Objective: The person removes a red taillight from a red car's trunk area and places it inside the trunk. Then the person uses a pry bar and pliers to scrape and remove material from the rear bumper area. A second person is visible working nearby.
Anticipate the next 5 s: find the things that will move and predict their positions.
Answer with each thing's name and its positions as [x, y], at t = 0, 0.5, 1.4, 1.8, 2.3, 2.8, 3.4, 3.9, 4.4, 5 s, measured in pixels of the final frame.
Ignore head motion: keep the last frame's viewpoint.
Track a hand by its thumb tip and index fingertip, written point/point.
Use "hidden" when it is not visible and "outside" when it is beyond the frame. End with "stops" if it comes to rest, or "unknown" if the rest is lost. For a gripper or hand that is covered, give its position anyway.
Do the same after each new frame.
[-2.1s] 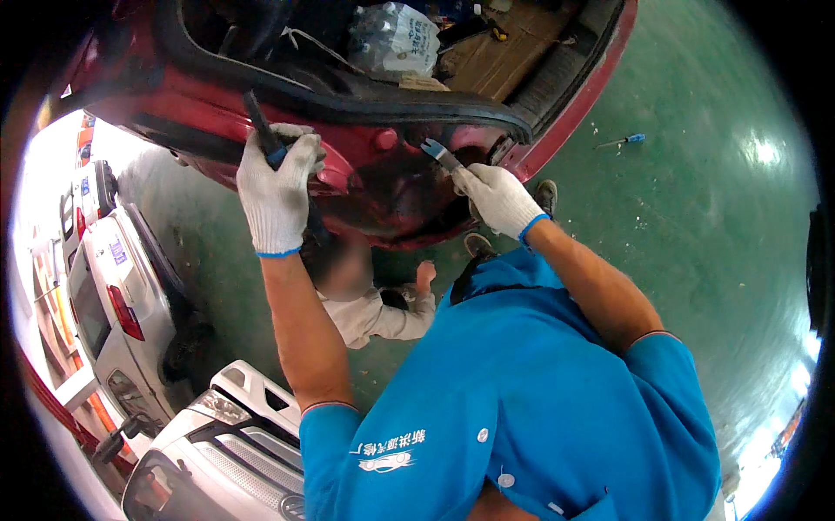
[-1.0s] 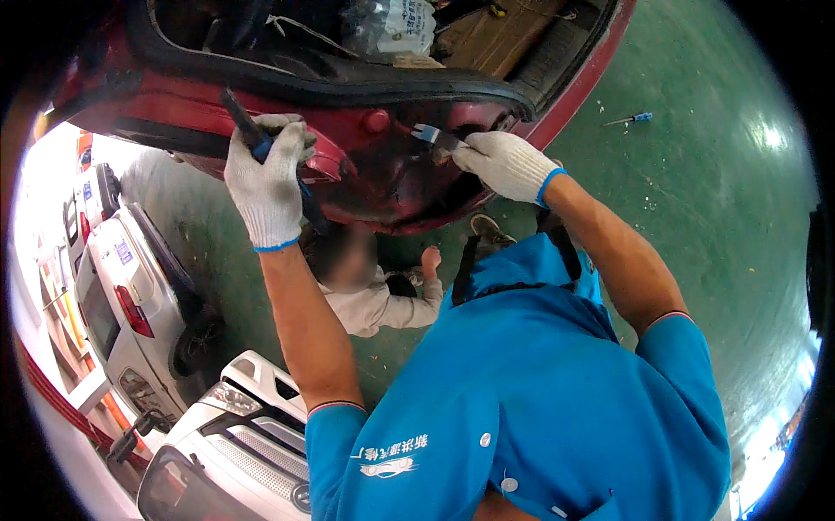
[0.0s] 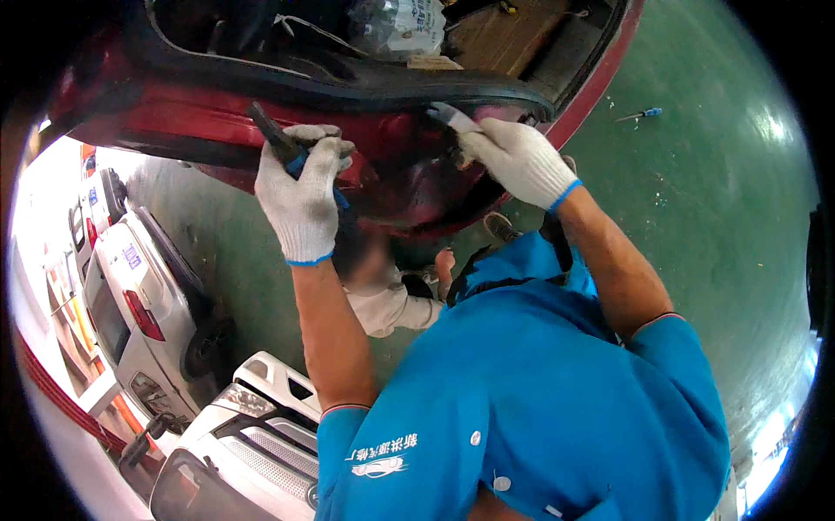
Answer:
blue-handled pliers: [295, 160] [297, 162] [291, 177] [300, 175] [304, 175] [311, 175] [313, 167] [312, 172] [312, 160] [315, 163]
forked metal pry bar: [480, 134] [490, 144] [491, 139] [504, 120] [494, 108] [498, 101] [499, 102] [497, 100] [472, 67] [503, 103]
left hand: [329, 137]/[320, 131] [327, 138]/[319, 129] [320, 154]/[311, 141] [324, 150]/[320, 140] [328, 151]/[322, 136] [336, 152]/[328, 137] [334, 146]/[329, 133] [337, 145]/[329, 136] [332, 140]/[324, 129] unknown
right hand: [470, 141]/[482, 149] [481, 150]/[495, 156] [485, 144]/[502, 141] [502, 129]/[512, 118] [497, 124]/[510, 110] [488, 116]/[516, 101] [519, 114]/[505, 96] [503, 108]/[512, 87] [475, 79]/[481, 54] [519, 112]/[521, 100]

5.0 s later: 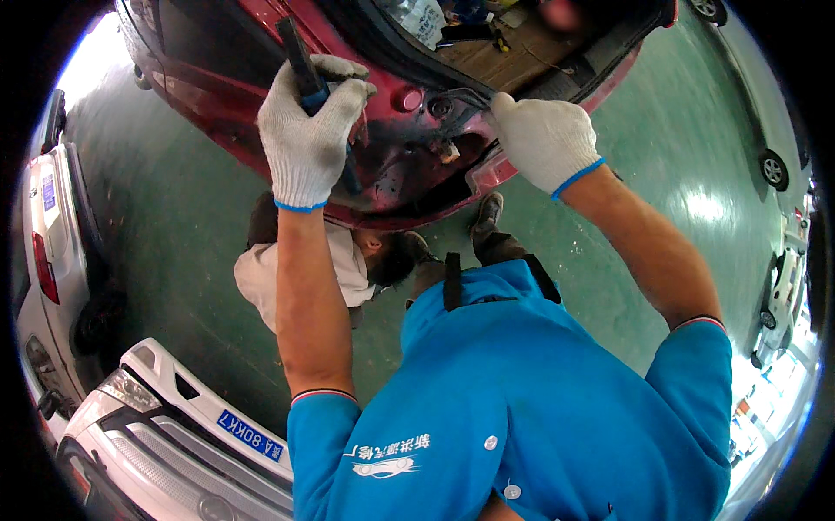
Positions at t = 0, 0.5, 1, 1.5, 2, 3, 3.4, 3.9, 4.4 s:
forked metal pry bar: [501, 115] [497, 111] [496, 117] [500, 117] [498, 112] [512, 111] [513, 113] [498, 81] [515, 120]
right hand: [513, 126]/[517, 117] [489, 121]/[516, 116] [487, 124]/[518, 124] [488, 127]/[517, 127] [494, 124]/[517, 119] [514, 117]/[523, 102] [512, 119]/[543, 113] [499, 75]/[532, 58] [519, 123]/[547, 122]

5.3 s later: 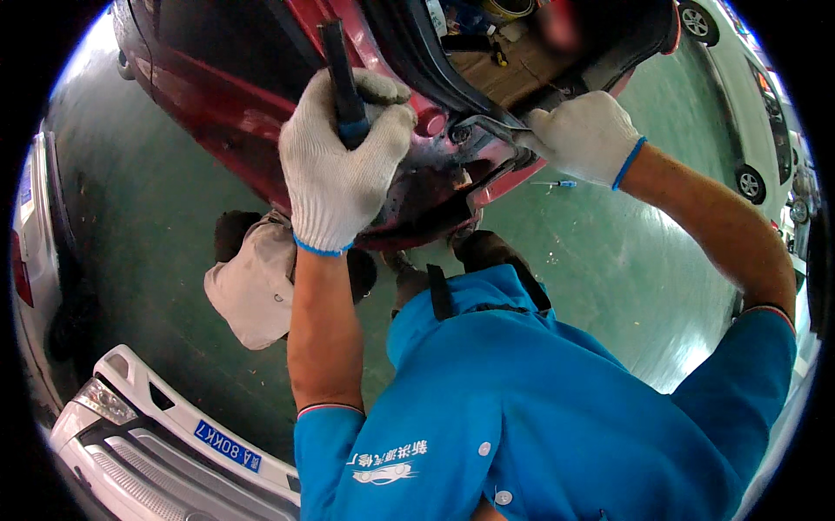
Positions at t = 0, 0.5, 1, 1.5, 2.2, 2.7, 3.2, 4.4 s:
blue-handled pliers: [354, 129] [356, 125] [350, 118] [352, 120] [362, 118] [353, 117] [357, 123] [336, 127]
forked metal pry bar: [527, 138] [556, 48] [532, 135] [517, 134] [518, 102] [522, 141] [522, 101] [503, 208]
right hand: [528, 141]/[559, 131] [553, 66]/[574, 38] [546, 146]/[542, 127] [529, 132]/[543, 121] [524, 108]/[540, 83] [531, 143]/[547, 133] [523, 110]/[540, 84] [488, 184]/[480, 199]

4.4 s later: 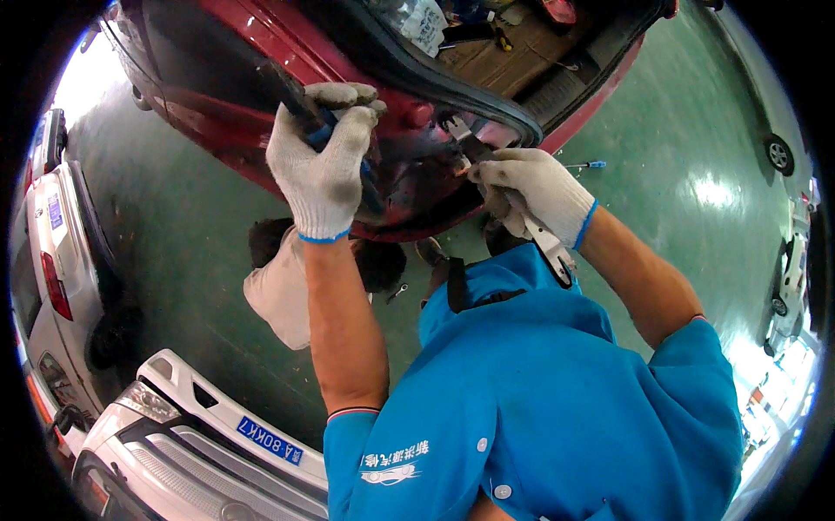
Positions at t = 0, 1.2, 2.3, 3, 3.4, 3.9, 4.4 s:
forked metal pry bar: [502, 190] [498, 190] [496, 192] [490, 205] [485, 207] [520, 142] [505, 120]
right hand: [484, 168]/[480, 184] [491, 145]/[464, 165] [466, 150]/[463, 170] [459, 153]/[448, 165] [466, 161]/[444, 176] [514, 144]/[528, 138] [502, 129]/[524, 116]

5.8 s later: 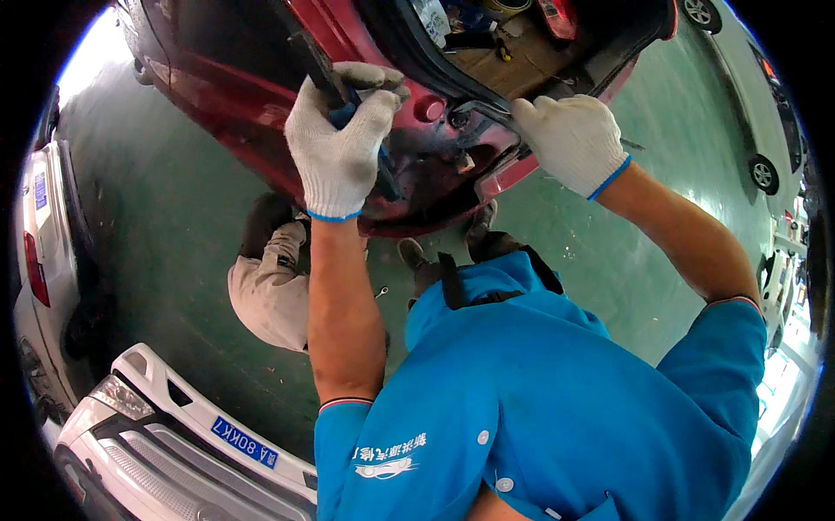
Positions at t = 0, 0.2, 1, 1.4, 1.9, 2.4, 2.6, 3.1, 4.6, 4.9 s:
blue-handled pliers: [342, 113] [343, 113] [350, 118] [333, 110] [331, 116] [326, 109] [325, 110] [328, 113] [364, 101] [375, 97]
forked metal pry bar: [523, 124] [520, 124] [524, 124] [493, 178] [491, 190] [479, 202] [472, 199] [480, 194] [532, 129] [527, 117]
left hand: [382, 94]/[376, 78] [380, 94]/[377, 78] [384, 94]/[379, 78] [375, 90]/[367, 73] [371, 96]/[363, 76] [365, 93]/[357, 71] [363, 93]/[354, 72] [368, 98]/[354, 77] [393, 94]/[386, 86] [403, 93]/[394, 83]
right hand: [541, 132]/[537, 115] [523, 126]/[539, 114] [521, 136]/[531, 123] [477, 163]/[480, 194] [486, 150]/[480, 178] [467, 177]/[461, 198] [459, 171]/[452, 193] [462, 159]/[467, 189] [541, 137]/[553, 128] [546, 124]/[550, 116]

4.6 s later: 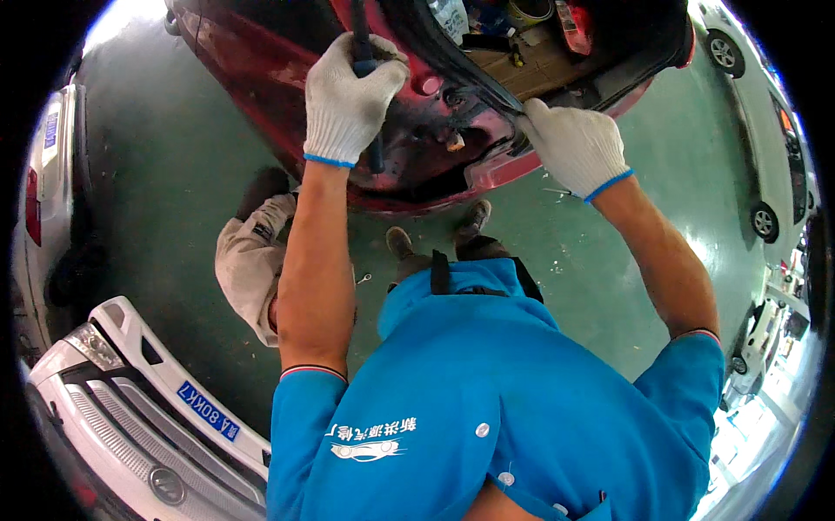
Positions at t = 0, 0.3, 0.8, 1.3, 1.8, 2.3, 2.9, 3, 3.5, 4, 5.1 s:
blue-handled pliers: [365, 68] [375, 65] [383, 66] [381, 78] [372, 72] [375, 70] [385, 72] [377, 70] [353, 75] [341, 77] [411, 125]
forked metal pry bar: [524, 119] [520, 106] [511, 95] [523, 80] [522, 94] [513, 88] [501, 64] [502, 69] [496, 154] [477, 171] [455, 163]
left hand: [392, 65]/[387, 58] [401, 63]/[395, 55] [408, 66]/[399, 58] [403, 72]/[403, 62] [397, 68]/[395, 58] [398, 69]/[397, 57] [403, 70]/[401, 57] [399, 69]/[397, 56] [387, 70]/[390, 57] [377, 72]/[374, 57] [445, 118]/[439, 122]
right hand: [533, 126]/[546, 120] [538, 114]/[544, 107] [528, 104]/[536, 97] [525, 83]/[543, 60] [525, 92]/[550, 87] [532, 87]/[534, 78] [498, 68]/[510, 42] [501, 73]/[517, 51] [490, 146]/[498, 170] [468, 156]/[464, 182] [458, 132]/[455, 156]

